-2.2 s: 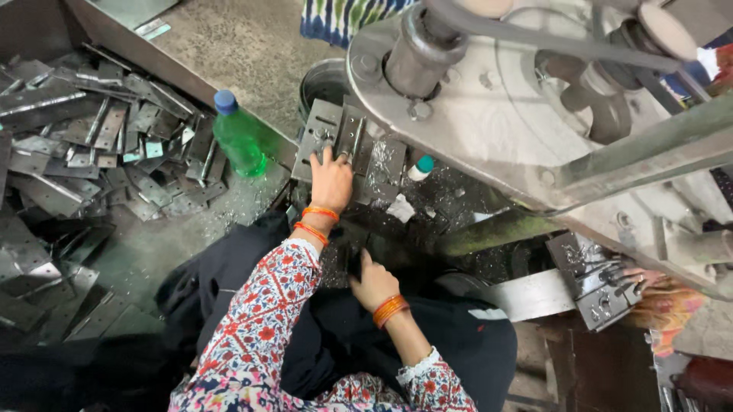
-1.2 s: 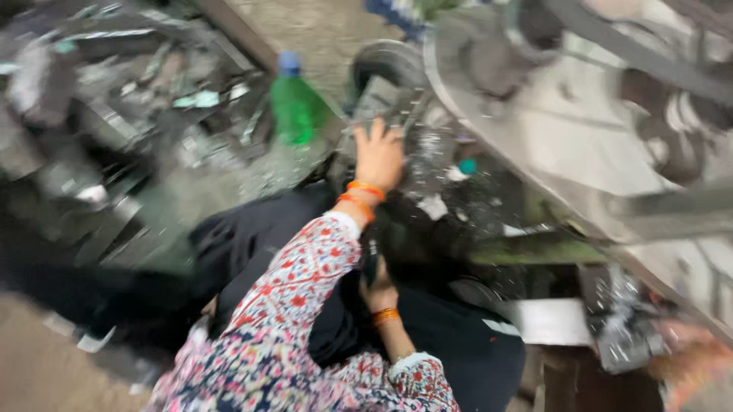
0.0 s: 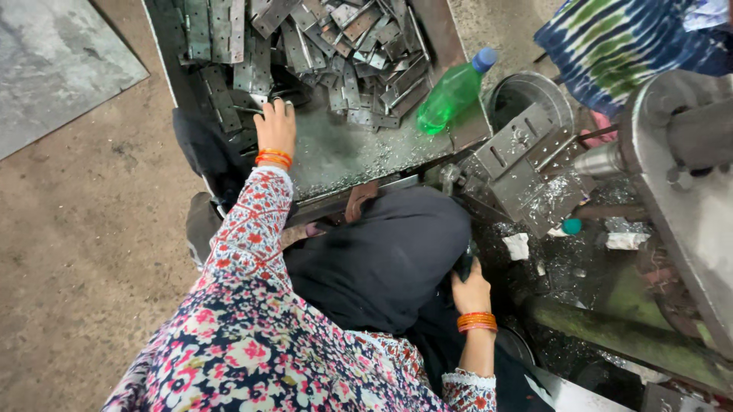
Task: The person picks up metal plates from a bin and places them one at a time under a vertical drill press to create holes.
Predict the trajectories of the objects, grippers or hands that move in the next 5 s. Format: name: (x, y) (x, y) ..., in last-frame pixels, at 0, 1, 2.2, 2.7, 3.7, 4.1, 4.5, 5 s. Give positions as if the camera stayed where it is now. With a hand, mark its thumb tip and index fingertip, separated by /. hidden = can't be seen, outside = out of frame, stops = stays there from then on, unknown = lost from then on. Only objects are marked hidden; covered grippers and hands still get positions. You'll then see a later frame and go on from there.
steel hinge plate: (555, 153) (555, 153) (555, 153) (569, 139) hidden hidden hidden hidden
steel hinge plate: hidden (294, 122) (525, 186) (542, 173) (552, 160) (564, 153) (564, 150) (551, 155)
black drill press lever handle: (464, 262) (491, 265) (532, 259) (498, 265) (507, 259) (493, 259) (485, 260) (515, 258)
left hand: (287, 119)/(287, 107) (325, 122)/(336, 106) (496, 204)/(507, 185) (512, 184)/(512, 182) (522, 179)/(521, 174) (527, 181)/(535, 166) (532, 175)/(536, 159) (518, 183)/(518, 174)
right hand: (452, 270)/(475, 256) (450, 268)/(476, 255) (457, 267)/(485, 253) (442, 270)/(469, 260) (449, 273)/(476, 260) (440, 269)/(466, 260) (437, 269)/(462, 259) (454, 267)/(480, 254)

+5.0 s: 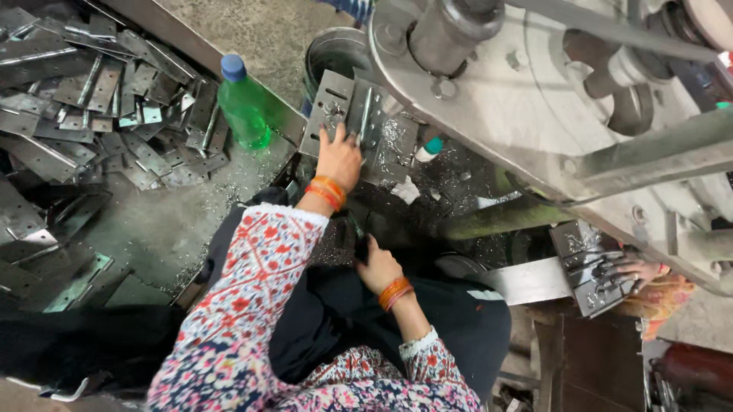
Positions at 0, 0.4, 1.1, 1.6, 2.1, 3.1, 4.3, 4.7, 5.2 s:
steel hinge plate: (365, 118) (362, 144) (363, 149) (369, 163) (364, 142) (371, 137) (368, 125) stops
black drill press lever handle: (361, 247) (366, 252) (368, 256) (368, 256) (368, 256) (367, 245) (359, 244) (354, 259) (349, 265)
left hand: (357, 158)/(352, 149) (348, 178)/(351, 160) (361, 159)/(357, 148) (342, 139)/(331, 110) (353, 182)/(352, 163) (353, 174)/(355, 164) (358, 157)/(355, 155) stops
right hand: (356, 261)/(372, 233) (357, 262)/(373, 232) (390, 207)/(405, 186) (390, 196)/(392, 182) (366, 238)/(377, 207) (365, 262)/(380, 232) (360, 260)/(377, 232) (350, 267)/(365, 243) (350, 270)/(365, 245)

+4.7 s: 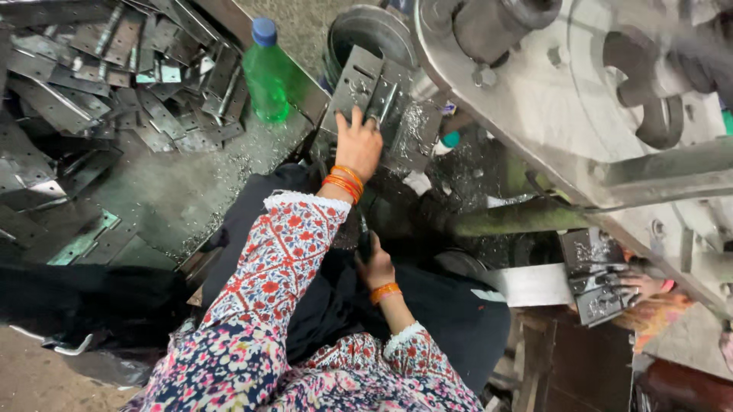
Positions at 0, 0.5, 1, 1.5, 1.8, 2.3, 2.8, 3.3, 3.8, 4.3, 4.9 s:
steel hinge plate: (387, 108) (389, 108) (388, 106) (391, 97) (397, 91) stops
steel hinge plate: hidden hidden hidden hidden hidden hidden (178, 119) (202, 158) (208, 152) (168, 163) (379, 148)
shiny steel hinge plate: hidden hidden hidden hidden hidden hidden hidden (221, 150) (235, 146) (193, 148) (193, 148)
black drill press lever handle: (365, 246) (359, 252) (367, 242) (364, 246) (353, 257) (364, 243) (347, 240) (347, 248) (354, 257) (366, 253) (382, 246)
left hand: (375, 140)/(372, 134) (373, 145)/(371, 139) (379, 139)/(376, 135) (380, 141)/(376, 131) (384, 127)/(381, 113) (343, 139)/(336, 126) (206, 140)/(201, 129) (210, 183)/(202, 171) (227, 155)/(191, 144) (176, 171)/(161, 138) (380, 191)/(401, 179)
right hand: (355, 253)/(371, 230) (354, 257)/(371, 232) (365, 257)/(381, 228) (365, 251)/(380, 226) (354, 259)/(370, 235) (373, 248)/(388, 225) (371, 246)/(382, 218) (370, 246)/(381, 218) (371, 248)/(385, 221) (369, 247)/(384, 221) (365, 247)/(382, 219)

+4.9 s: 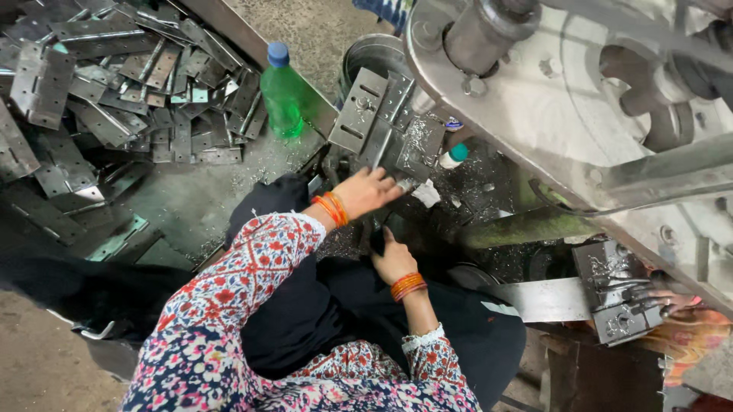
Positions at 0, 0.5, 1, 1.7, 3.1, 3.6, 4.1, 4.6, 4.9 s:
steel hinge plate: (381, 154) (386, 129) (390, 129) (388, 116) (389, 116) (387, 142) (385, 147) (379, 148) (383, 141)
black drill press lever handle: (377, 239) (376, 240) (363, 253) (367, 249) (372, 237) (374, 242) (379, 252) stops
left hand: (383, 195)/(402, 183) (370, 164)/(369, 158) (376, 171)/(370, 159) (379, 151)/(376, 148) (377, 155)/(374, 150) (371, 176)/(372, 168) (382, 158)/(380, 146) (367, 141)/(366, 113) (371, 176)/(371, 158)
right hand: (369, 250)/(387, 225) (371, 256)/(387, 227) (356, 266)/(376, 241) (363, 262)/(381, 235) (370, 251)/(386, 224) (372, 253)/(388, 225) (406, 206)/(417, 192) (389, 189)/(393, 169) (381, 198)/(389, 167)

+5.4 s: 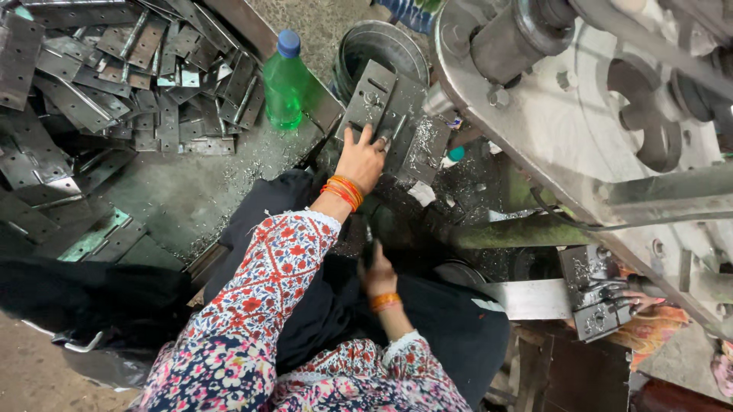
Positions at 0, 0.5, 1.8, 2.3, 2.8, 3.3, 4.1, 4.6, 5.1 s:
steel hinge plate: (395, 130) (396, 127) (395, 120) (398, 116) (399, 110) (401, 105) (406, 99) stops
shiny steel hinge plate: (208, 145) (208, 145) (208, 145) (208, 145) (208, 145) (208, 145) hidden hidden (209, 184)
dark steel hinge plate: hidden hidden hidden hidden hidden hidden hidden (154, 124) (164, 152)
black drill press lever handle: (369, 253) (377, 246) (378, 238) (366, 252) (357, 255) (370, 248) (375, 243) stops
left hand: (376, 161)/(377, 152) (381, 156)/(379, 150) (382, 152)/(379, 146) (382, 148)/(380, 143) (384, 143)/(383, 137) (391, 144)/(386, 130) (250, 148)/(250, 132) (202, 136)/(188, 122) (217, 190)/(209, 174)
right hand: (358, 259)/(378, 236) (370, 256)/(387, 234) (374, 251)/(389, 224) (357, 257)/(375, 238) (351, 261)/(370, 240) (365, 259)/(381, 234) (372, 250)/(387, 224) stops

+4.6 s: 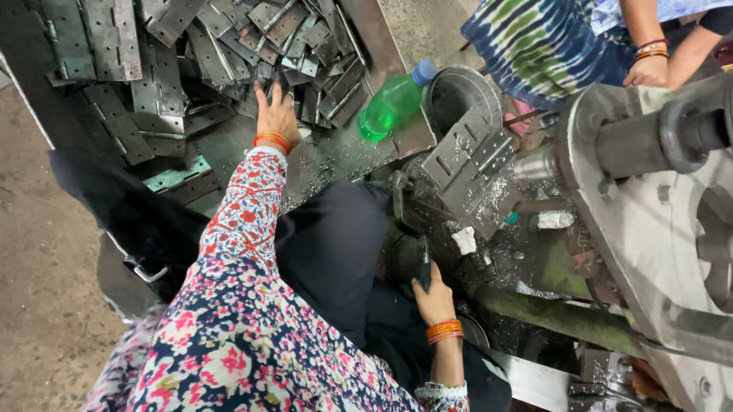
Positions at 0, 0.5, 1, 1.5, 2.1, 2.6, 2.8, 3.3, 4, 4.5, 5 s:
steel hinge plate: hidden hidden (290, 135) (281, 136) (457, 194) (462, 194) (468, 187) (472, 180) (475, 165) (485, 162) (489, 157)
dark steel hinge plate: (261, 97) (261, 125) (264, 117) stops
black drill press lever handle: (423, 272) (420, 274) (420, 277) (422, 273) (417, 272) (417, 271) (419, 271) (400, 280) (389, 280) (401, 279) (407, 277)
left hand: (293, 122)/(286, 105) (286, 173)/(285, 157) (304, 156)/(285, 132) (289, 146)/(270, 116) (447, 184)/(459, 160) (435, 220)/(441, 206) (435, 210)/(439, 200) (441, 201)/(444, 193) (450, 194)/(448, 185) (462, 187)/(462, 178) (462, 184)/(463, 171)
right hand: (414, 279)/(433, 258) (412, 281)/(431, 261) (413, 286)/(433, 265) (413, 283)/(433, 264) (410, 283)/(431, 262) (410, 281)/(432, 261) (411, 282)/(433, 261) (391, 287)/(415, 269) (381, 284)/(405, 269) (390, 284)/(414, 269) (399, 284)/(421, 269)

